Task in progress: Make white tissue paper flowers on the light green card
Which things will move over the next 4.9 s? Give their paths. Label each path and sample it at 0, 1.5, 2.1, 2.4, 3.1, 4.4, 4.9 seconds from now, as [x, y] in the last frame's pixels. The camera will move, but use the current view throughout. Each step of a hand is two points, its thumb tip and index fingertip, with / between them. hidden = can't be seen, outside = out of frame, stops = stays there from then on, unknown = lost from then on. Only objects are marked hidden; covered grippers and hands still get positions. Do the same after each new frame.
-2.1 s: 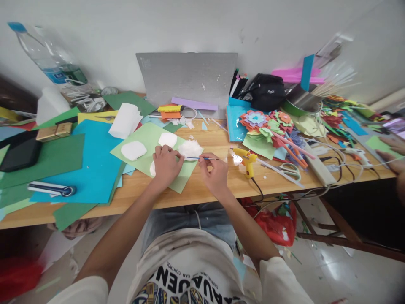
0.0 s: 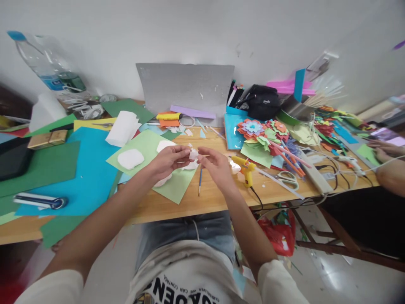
small white tissue piece: [194, 155] [196, 164] [197, 163] [195, 166] [193, 167] [187, 157] [185, 165]
left hand: [192, 151]/[191, 153] [194, 165]/[191, 163] [196, 166]/[195, 162] [195, 168]/[194, 167] [195, 168]/[193, 163] [189, 159]/[186, 160] [186, 164]/[184, 166]
right hand: [199, 157]/[198, 150] [199, 170]/[199, 166] [202, 168]/[198, 165] [200, 168]/[197, 167] [196, 169]/[194, 169] [204, 161]/[201, 159] [240, 185]/[239, 189]

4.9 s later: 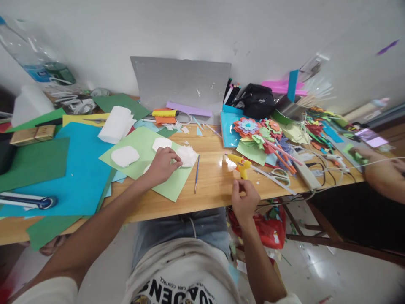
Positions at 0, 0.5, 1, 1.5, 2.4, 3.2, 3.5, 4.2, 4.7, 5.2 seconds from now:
thin blue paintbrush: [197, 174] [197, 174] [197, 174] [197, 174] [197, 174] [197, 174] [197, 174] [197, 174] [199, 177] [211, 180]
yellow hot glue gun: [242, 164] [241, 163] [214, 172] [199, 175] [198, 175] [220, 175] [246, 161] [242, 165] stops
small white tissue piece: [182, 162] [181, 160] [176, 151] [176, 150] [176, 153] [180, 159] [182, 167] stops
left hand: [182, 162]/[180, 164] [182, 159]/[180, 161] [177, 151]/[174, 152] [176, 151]/[174, 152] [177, 152]/[174, 154] [178, 158]/[177, 160] [182, 166]/[180, 169] stops
right hand: [236, 182]/[235, 185] [238, 170]/[243, 170] [213, 178]/[213, 170] [201, 181]/[200, 172] [200, 181]/[200, 172] [218, 182]/[217, 177] [241, 165]/[242, 162] [255, 185]/[256, 185] [199, 184]/[197, 183] [212, 181]/[211, 180]

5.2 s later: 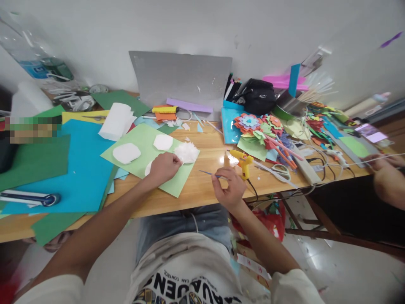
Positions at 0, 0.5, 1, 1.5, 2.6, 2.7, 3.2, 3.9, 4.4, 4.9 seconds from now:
thin blue paintbrush: [214, 175] [200, 170] [199, 171] [199, 168] [211, 172] [216, 169] [210, 169] stops
small white tissue piece: hidden hidden hidden hidden hidden hidden hidden [193, 131] [190, 154] [188, 158]
left hand: [180, 162]/[179, 165] [180, 163]/[178, 166] [181, 162]/[179, 166] [180, 163]/[179, 166] [180, 160]/[176, 168] [179, 155]/[175, 161] [182, 123]/[181, 123] [194, 129]/[189, 132] [192, 153]/[189, 156] [188, 154]/[187, 159]
right hand: [214, 176]/[213, 176] [202, 175]/[199, 173] [202, 175]/[199, 175] [200, 173]/[198, 171] [213, 178]/[209, 173] [217, 179]/[210, 171] [216, 175]/[208, 169] [223, 162]/[218, 157] [195, 152]/[192, 152] [190, 156]/[191, 160]

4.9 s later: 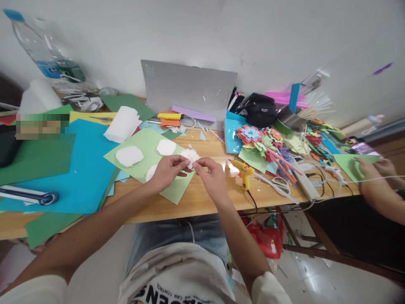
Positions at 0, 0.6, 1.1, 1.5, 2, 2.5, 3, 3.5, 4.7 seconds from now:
small white tissue piece: [191, 165] [196, 165] [194, 165] [202, 164] [210, 164] [209, 171] [204, 175] [201, 177] [200, 177]
white tissue scrap: hidden hidden hidden [185, 144] [177, 136] [171, 130] stops
left hand: [192, 161]/[190, 165] [195, 166]/[197, 164] [193, 164]/[194, 163] [185, 142]/[184, 143] [177, 131]/[178, 127] [209, 169]/[209, 171] [204, 176]/[200, 165] stops
right hand: [194, 164]/[194, 167] [198, 164]/[196, 167] [197, 165]/[196, 169] [206, 164]/[203, 167] [214, 164]/[212, 168] [215, 171]/[213, 174] [211, 174]/[208, 176] [206, 176]/[205, 174] [203, 177]/[202, 176]

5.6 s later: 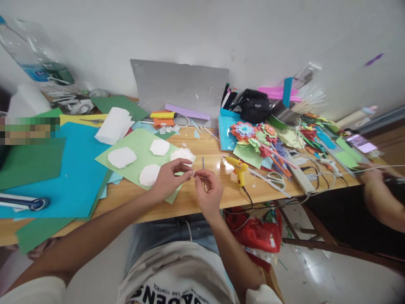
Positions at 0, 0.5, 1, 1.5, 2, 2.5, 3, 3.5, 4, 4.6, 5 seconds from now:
yellow hot glue gun: [240, 167] [240, 167] [240, 167] [240, 167] [237, 167] [232, 166] [230, 170] stops
small white tissue piece: [193, 175] [195, 175] [197, 175] [178, 160] [175, 168] [177, 168] [177, 163] [180, 166] stops
left hand: [194, 173]/[191, 165] [196, 176]/[192, 165] [197, 177]/[194, 177] [178, 162]/[176, 164] [175, 169]/[174, 171] [177, 168]/[176, 170] [178, 162]/[174, 165] [181, 166]/[177, 170] [178, 168]/[176, 171] stops
right hand: [197, 176]/[197, 174] [199, 178]/[199, 173] [199, 176]/[198, 177] [236, 185]/[241, 183] [234, 171]/[235, 174] [228, 170]/[228, 171] [223, 175]/[228, 175] [241, 197]/[240, 201] [210, 172]/[206, 172] [209, 181]/[204, 179] [200, 172]/[196, 170]

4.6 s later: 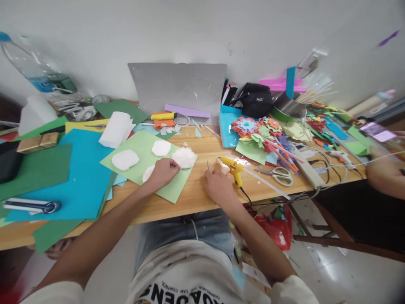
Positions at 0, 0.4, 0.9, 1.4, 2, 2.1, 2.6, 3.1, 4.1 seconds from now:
thin blue paintbrush: [209, 170] [204, 168] [192, 166] [190, 161] [179, 155] [179, 155] [185, 157] [189, 158] [209, 176]
left hand: [179, 167]/[179, 170] [178, 167]/[178, 170] [179, 167]/[179, 171] [176, 165]/[178, 169] [165, 158]/[165, 150] [165, 159]/[164, 151] [173, 166]/[173, 156] [180, 168]/[174, 157] [186, 179]/[185, 182]
right hand: [211, 179]/[206, 177] [201, 170]/[197, 168] [194, 167]/[191, 167] [189, 164]/[186, 165] [183, 161]/[180, 163] [182, 161]/[179, 163] [186, 161]/[183, 163] [188, 161]/[186, 161] [206, 179]/[203, 181]

